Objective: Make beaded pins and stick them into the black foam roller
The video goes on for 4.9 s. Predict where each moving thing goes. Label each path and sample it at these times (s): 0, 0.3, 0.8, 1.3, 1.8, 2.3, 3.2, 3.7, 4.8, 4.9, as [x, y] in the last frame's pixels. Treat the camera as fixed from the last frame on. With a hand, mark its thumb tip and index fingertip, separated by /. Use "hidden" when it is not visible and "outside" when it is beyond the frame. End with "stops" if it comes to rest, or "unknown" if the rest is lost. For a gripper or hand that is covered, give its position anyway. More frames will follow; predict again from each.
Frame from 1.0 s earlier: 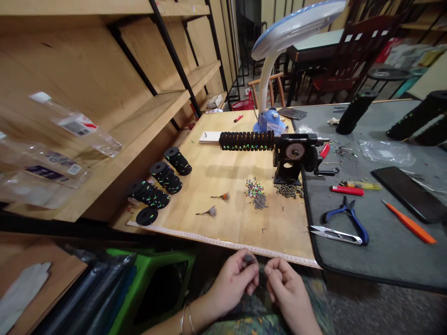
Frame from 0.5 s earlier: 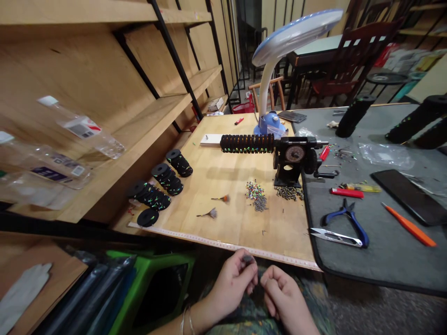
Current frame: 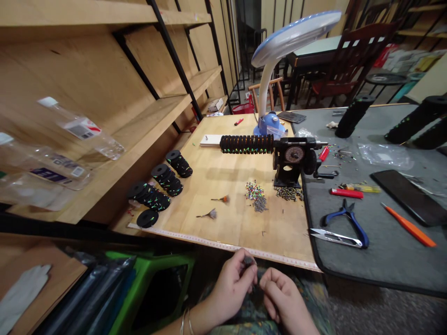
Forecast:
grey bundle of pins with white stem: [247, 262] [248, 262] [250, 264] [253, 269] [256, 270] [254, 267] [251, 262] [246, 259] [250, 264] [251, 267]
left hand: [260, 264]/[255, 270] [257, 265]/[255, 271] [256, 266]/[255, 272] [258, 273]/[257, 278] [266, 275]/[259, 281] [264, 272]/[258, 276] [263, 267]/[257, 273] [259, 261]/[253, 268] [263, 269]/[256, 273] [264, 271]/[258, 276]
right hand: [258, 274]/[262, 289] [258, 274]/[262, 288] [258, 272]/[262, 287] [261, 270]/[260, 277] [264, 266]/[264, 276] [264, 266]/[263, 275] [266, 268]/[261, 267] [268, 277]/[267, 264] [264, 283]/[263, 265] [263, 280]/[262, 263]

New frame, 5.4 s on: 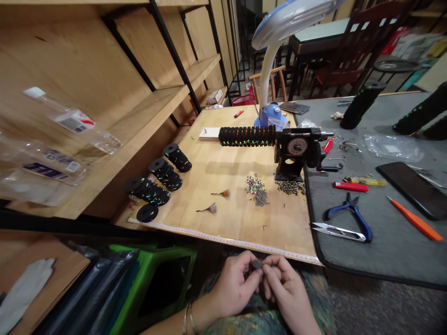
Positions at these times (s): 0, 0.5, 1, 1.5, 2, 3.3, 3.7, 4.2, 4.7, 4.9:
grey bundle of pins with white stem: [256, 264] [257, 263] [256, 260] [255, 261] [251, 262] [233, 245] [241, 254] [247, 264] [245, 259] [247, 265]
left hand: [263, 268]/[260, 275] [267, 268]/[260, 272] [270, 265]/[262, 270] [269, 266]/[262, 270] [265, 267]/[263, 269] [246, 246]/[244, 250] [263, 258]/[260, 265] [262, 263]/[264, 270] [259, 260]/[252, 266] [265, 271]/[255, 277]
right hand: [264, 263]/[263, 269] [264, 261]/[264, 270] [267, 258]/[267, 268] [270, 257]/[269, 269] [267, 258]/[268, 267] [272, 268]/[271, 279] [268, 270]/[268, 282] [264, 267]/[257, 255] [266, 262]/[267, 272] [263, 263]/[264, 274]

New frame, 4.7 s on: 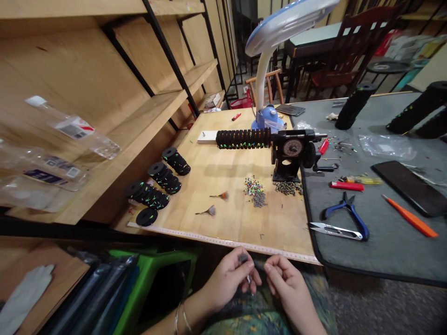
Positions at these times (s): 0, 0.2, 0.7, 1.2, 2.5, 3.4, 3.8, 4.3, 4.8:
grey bundle of pins with white stem: [244, 261] [246, 266] [254, 269] [249, 260] [251, 265] [251, 268] [247, 266] [230, 236] [239, 253]
left hand: [257, 260]/[251, 267] [263, 272]/[254, 278] [269, 281]/[263, 288] [263, 264]/[256, 270] [258, 270]/[258, 275] [258, 276]/[259, 279] [259, 267]/[262, 272] [242, 233]/[245, 236] [258, 269]/[258, 259]
right hand: [264, 262]/[266, 273] [262, 263]/[263, 274] [259, 264]/[260, 274] [262, 264]/[264, 275] [261, 266]/[263, 276] [269, 260]/[270, 269] [262, 265]/[262, 271] [264, 276]/[270, 288] [269, 271]/[271, 284]

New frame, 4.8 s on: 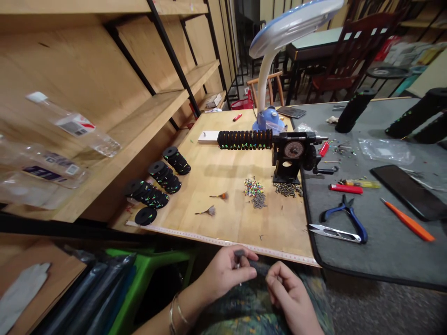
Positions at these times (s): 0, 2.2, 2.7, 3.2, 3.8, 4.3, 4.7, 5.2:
grey bundle of pins with white stem: [239, 254] [225, 215] stops
small dark metal pin: hidden hidden [285, 208] [269, 242] [258, 252] stops
left hand: [258, 270]/[257, 260] [285, 196]/[287, 198] [284, 212]/[283, 214] [270, 241]/[266, 240] [257, 248]/[259, 250] stops

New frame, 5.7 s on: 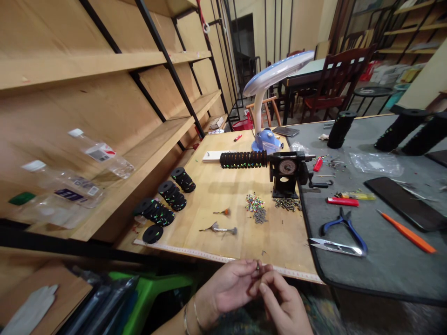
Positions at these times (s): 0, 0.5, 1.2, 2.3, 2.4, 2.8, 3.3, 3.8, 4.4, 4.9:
grey bundle of pins with white stem: [228, 231] [228, 231] [228, 231] [228, 231] [228, 231] [228, 231] [228, 231] [237, 249] [253, 278] [254, 283]
left hand: [259, 264]/[262, 267] [262, 266]/[264, 271] [252, 253]/[250, 260] [247, 299]/[243, 307] [247, 299]/[243, 307] [258, 277]/[257, 291] [242, 280]/[243, 292] [229, 229]/[235, 228] [261, 277]/[260, 284] [264, 284]/[260, 291]
right hand: [260, 282]/[256, 295] [261, 279]/[258, 291] [257, 269]/[256, 279] [270, 239]/[265, 239] [271, 240]/[266, 240] [282, 250]/[272, 240] [243, 293]/[245, 305] [267, 270]/[266, 284] [263, 276]/[263, 289] [262, 277]/[263, 290]

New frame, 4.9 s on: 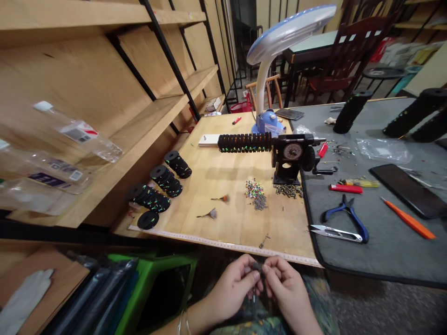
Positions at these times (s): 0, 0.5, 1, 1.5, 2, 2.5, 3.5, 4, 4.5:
grey bundle of pins with white stem: [255, 269] [247, 265] [246, 263] [247, 264] [247, 266] [248, 266] [247, 265] [250, 267] [250, 269]
right hand: [262, 263]/[263, 274] [261, 266]/[263, 282] [254, 274]/[261, 289] [256, 270]/[261, 284] [258, 269]/[260, 281] [259, 268]/[259, 278] [261, 272]/[263, 286] [256, 277]/[260, 295] [258, 274]/[262, 291]

